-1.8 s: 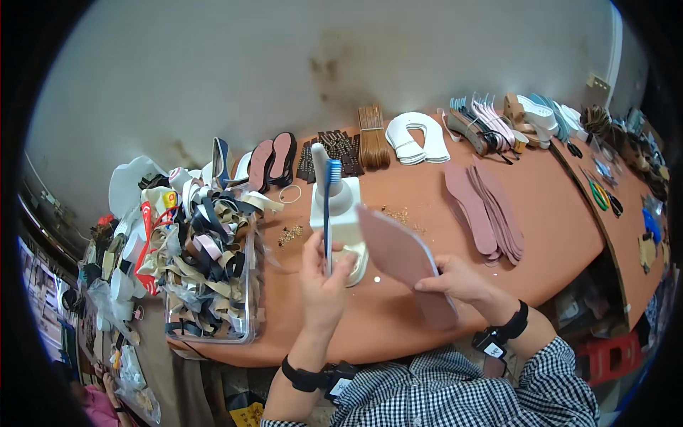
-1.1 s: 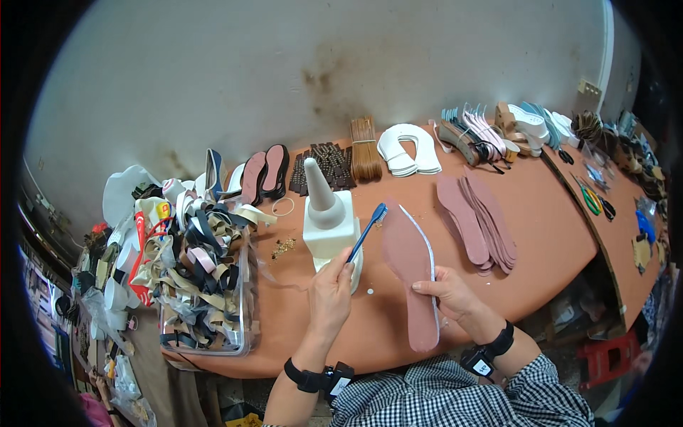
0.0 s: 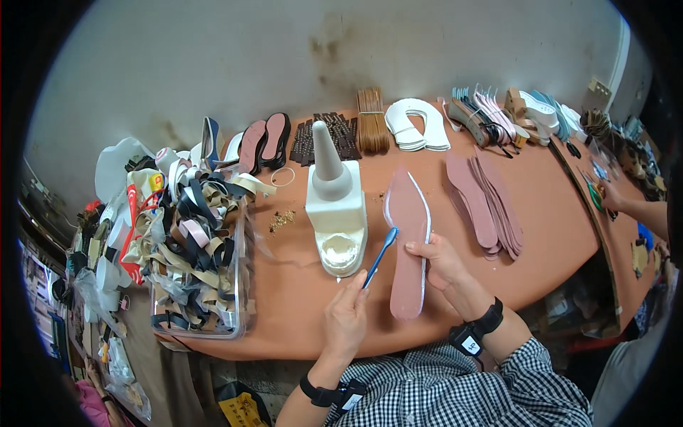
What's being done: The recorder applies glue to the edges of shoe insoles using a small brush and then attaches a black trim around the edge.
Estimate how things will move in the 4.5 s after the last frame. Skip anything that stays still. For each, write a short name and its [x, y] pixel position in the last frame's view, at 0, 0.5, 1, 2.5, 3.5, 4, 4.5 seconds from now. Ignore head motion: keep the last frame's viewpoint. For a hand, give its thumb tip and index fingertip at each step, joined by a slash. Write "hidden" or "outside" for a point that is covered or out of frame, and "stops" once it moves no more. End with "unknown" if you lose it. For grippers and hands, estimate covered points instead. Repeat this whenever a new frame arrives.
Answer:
blue and white toothbrush: [378, 260] [381, 287] [375, 302] [378, 299] [359, 299] [312, 276] [318, 260]
pink shoe insole: [409, 242] [416, 236] [422, 228] [434, 218] [428, 222] stops
left hand: [364, 291]/[363, 274] [365, 314]/[366, 298] [358, 330]/[359, 314] [359, 326]/[360, 309] [335, 323]/[338, 307] [299, 298]/[297, 285] [308, 272]/[305, 268]
right hand: [409, 243]/[405, 238] [415, 235]/[412, 233] [422, 224]/[419, 221] [434, 214]/[435, 207] [426, 217]/[426, 211] [430, 218]/[428, 211] [426, 222]/[425, 216]

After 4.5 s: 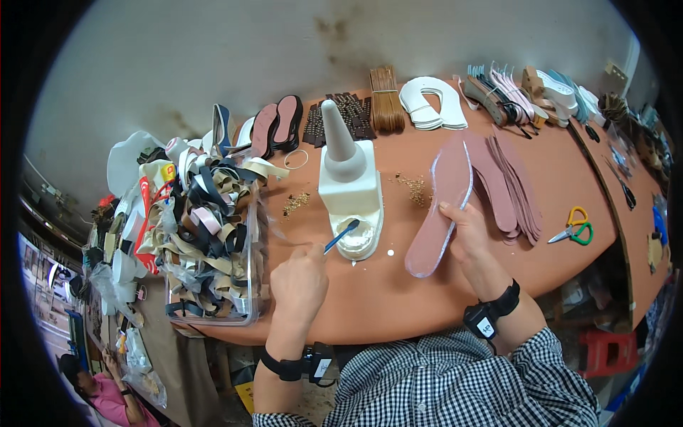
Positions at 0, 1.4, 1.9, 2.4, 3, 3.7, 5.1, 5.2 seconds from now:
blue and white toothbrush: [332, 243] [323, 252] [361, 257] [370, 255] [371, 255] [372, 279] [329, 245] [335, 239]
pink shoe insole: [444, 207] [430, 215] [416, 218] [410, 221] [411, 219] [425, 212] [443, 213] [448, 218]
left hand: [322, 256]/[319, 252] [310, 275]/[307, 263] [346, 287]/[347, 270] [354, 283]/[354, 265] [355, 286]/[355, 265] [355, 308]/[356, 291] [316, 265]/[316, 256] [323, 255]/[323, 248]
right hand: [443, 204]/[442, 198] [430, 211]/[426, 207] [415, 218]/[411, 212] [408, 221]/[404, 216] [410, 220]/[405, 214] [425, 207]/[421, 203] [444, 217]/[444, 206] [445, 224]/[444, 211]

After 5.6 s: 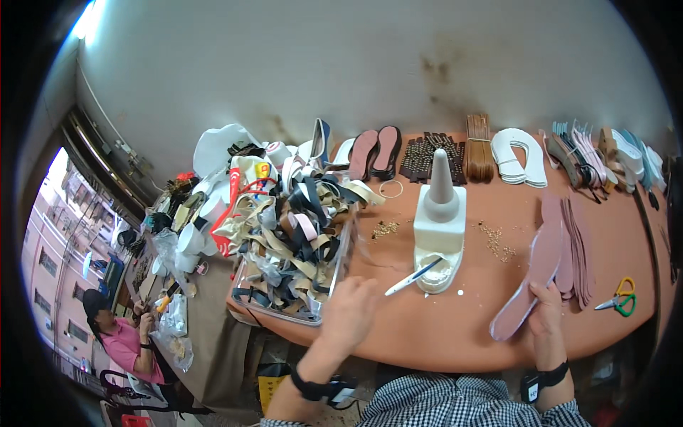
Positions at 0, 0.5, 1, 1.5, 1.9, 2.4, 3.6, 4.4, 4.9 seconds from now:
pink shoe insole: [539, 274] [549, 285] [541, 288] [545, 288] [555, 293] [538, 288] [538, 296] [490, 334] [507, 327]
black trim strip: hidden hidden hidden hidden hidden hidden [166, 166] [452, 333] [467, 339]
pale pink trim strip: [304, 225] [289, 209] [274, 192] [277, 223] [318, 215] stops
left hand: [373, 297]/[373, 282] [310, 230]/[317, 222] [245, 183]/[240, 184] [268, 199]/[265, 194] [287, 190]/[281, 184] [268, 184]/[262, 182] [108, 140]/[117, 150] [464, 356]/[475, 345] [452, 358]/[458, 348]
right hand: [533, 284]/[535, 269] [547, 291]/[547, 277] [541, 294]/[541, 278] [545, 296]/[544, 281] [555, 299]/[556, 283] [541, 294]/[540, 279] [539, 301]/[537, 282] [502, 342]/[483, 326] [513, 332]/[501, 317]

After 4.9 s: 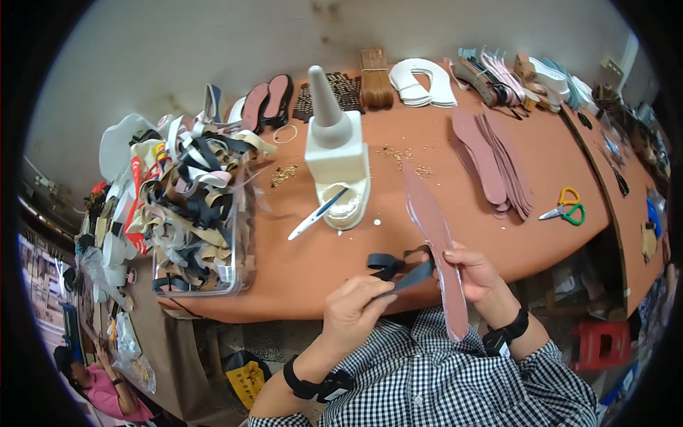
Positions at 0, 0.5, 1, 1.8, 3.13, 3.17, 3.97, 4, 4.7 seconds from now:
pink shoe insole: [441, 250] [461, 238] [472, 240] [468, 238] [455, 237] [455, 237] [460, 241] [460, 241] [464, 244]
black trim strip: [397, 272] [401, 262] [437, 253] [421, 247] [429, 255] [433, 255] [416, 259] [414, 261] [413, 256]
left hand: [387, 298]/[389, 285] [391, 238]/[386, 232] [412, 222]/[418, 221] [430, 189]/[430, 196] [432, 194]/[436, 193] [432, 194]/[436, 193] [444, 213]/[440, 191] [445, 215]/[440, 191] [421, 202]/[429, 195]
right hand: [450, 253]/[431, 240] [467, 246]/[454, 233] [479, 250]/[469, 237] [472, 255]/[464, 242] [460, 258]/[452, 247] [460, 257]/[452, 246] [464, 256]/[455, 242] [465, 256]/[455, 241] [471, 255]/[457, 242]

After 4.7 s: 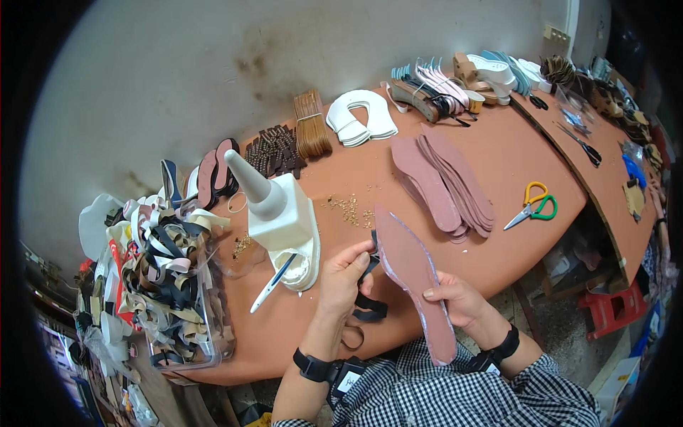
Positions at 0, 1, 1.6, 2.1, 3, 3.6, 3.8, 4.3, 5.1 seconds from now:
pink shoe insole: [419, 283] [419, 279] [415, 278] [403, 276] [386, 279] [387, 278] [388, 278] [395, 268] [404, 276]
black trim strip: [369, 305] [373, 297] [371, 299] [368, 302] [360, 302] [353, 305] [350, 304] [365, 301] [365, 304]
left hand: [366, 253]/[374, 242] [373, 262]/[382, 249] [369, 255]/[379, 249] [351, 251]/[366, 247] [344, 253]/[345, 247] [333, 247]/[342, 247] [339, 245]/[345, 245] [353, 234]/[358, 238] [370, 243]/[372, 243]
right hand: [428, 293]/[412, 281] [428, 290]/[413, 276] [423, 288]/[410, 274] [407, 286]/[399, 271] [393, 296]/[384, 282] [394, 298]/[386, 287] [397, 296]/[389, 288] [394, 251]/[383, 244] [394, 245]/[386, 241]

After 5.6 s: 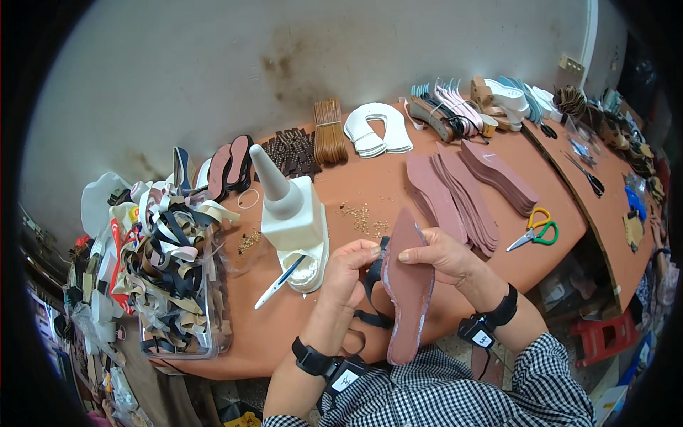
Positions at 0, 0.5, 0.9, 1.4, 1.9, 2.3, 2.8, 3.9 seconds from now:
left hand: [375, 248]/[378, 250] [370, 238]/[373, 244] [379, 245]/[379, 247] [384, 245]/[382, 250] [379, 251]/[389, 255] [383, 258]/[383, 256] [390, 263]/[390, 264] [386, 265]/[387, 270]
right hand: [404, 254]/[393, 250] [405, 249]/[397, 243] [398, 256]/[390, 247] [390, 258]/[382, 249] [409, 241]/[402, 237] [417, 239]/[408, 230] [418, 236]/[409, 227] [412, 237]/[406, 226]

